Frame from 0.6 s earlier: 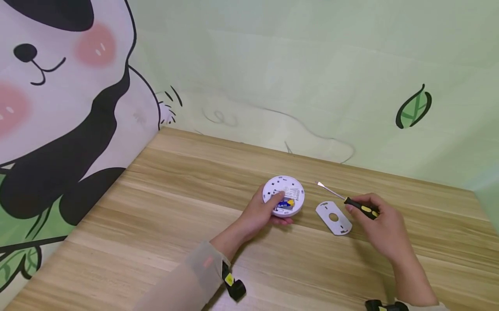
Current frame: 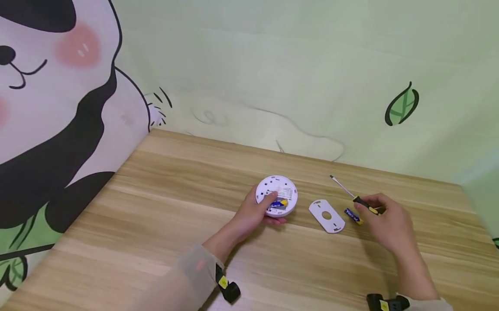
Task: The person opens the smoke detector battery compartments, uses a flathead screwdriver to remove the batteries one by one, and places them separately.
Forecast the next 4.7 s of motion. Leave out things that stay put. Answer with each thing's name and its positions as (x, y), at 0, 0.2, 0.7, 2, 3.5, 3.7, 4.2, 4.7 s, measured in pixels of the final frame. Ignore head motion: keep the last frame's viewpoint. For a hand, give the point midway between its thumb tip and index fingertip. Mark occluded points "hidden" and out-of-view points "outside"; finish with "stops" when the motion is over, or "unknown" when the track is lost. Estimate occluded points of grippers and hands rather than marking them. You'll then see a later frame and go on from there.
round white smoke detector: (277, 196) (277, 196) (279, 197) (279, 197) (282, 198) (284, 200) (288, 203) (291, 208)
black and yellow flathead screwdriver: (358, 200) (364, 204) (369, 216) (369, 221) stops
blue and yellow battery: (279, 204) (280, 204) (281, 204) (281, 204) (285, 206) (285, 207) (290, 211) (294, 218)
left hand: (270, 186) (270, 186) (270, 187) (271, 187) (273, 189) (274, 190) (277, 194) (281, 198)
right hand: (347, 198) (352, 202) (357, 211) (356, 216) (333, 201) (324, 202) (303, 207) (292, 215)

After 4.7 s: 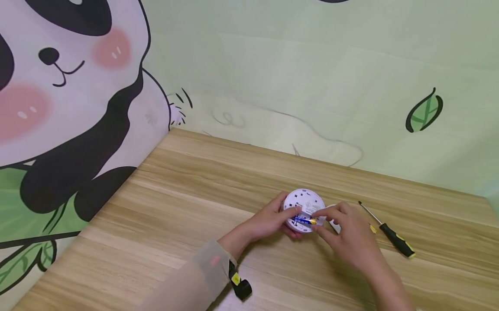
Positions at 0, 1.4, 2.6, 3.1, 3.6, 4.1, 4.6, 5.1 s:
blue and yellow battery: (306, 220) (315, 218) (342, 209) (344, 209) (333, 214) (321, 219) (318, 221) (326, 236)
left hand: (294, 200) (292, 199) (295, 191) (293, 189) (293, 190) (307, 216) (305, 216) (313, 228)
right hand: (305, 217) (312, 215) (338, 207) (338, 207) (328, 211) (318, 215) (313, 219) (317, 233)

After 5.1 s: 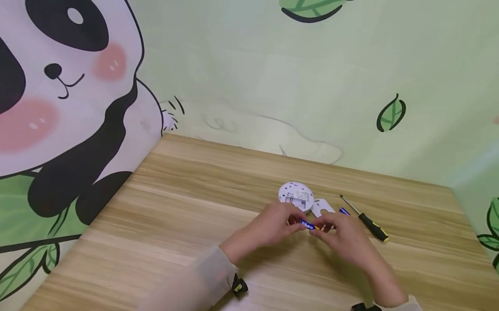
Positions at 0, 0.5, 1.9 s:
blue and yellow battery: (310, 226) (319, 229) (354, 231)
left hand: (300, 220) (306, 223) (339, 227)
right hand: (303, 224) (314, 228) (345, 227)

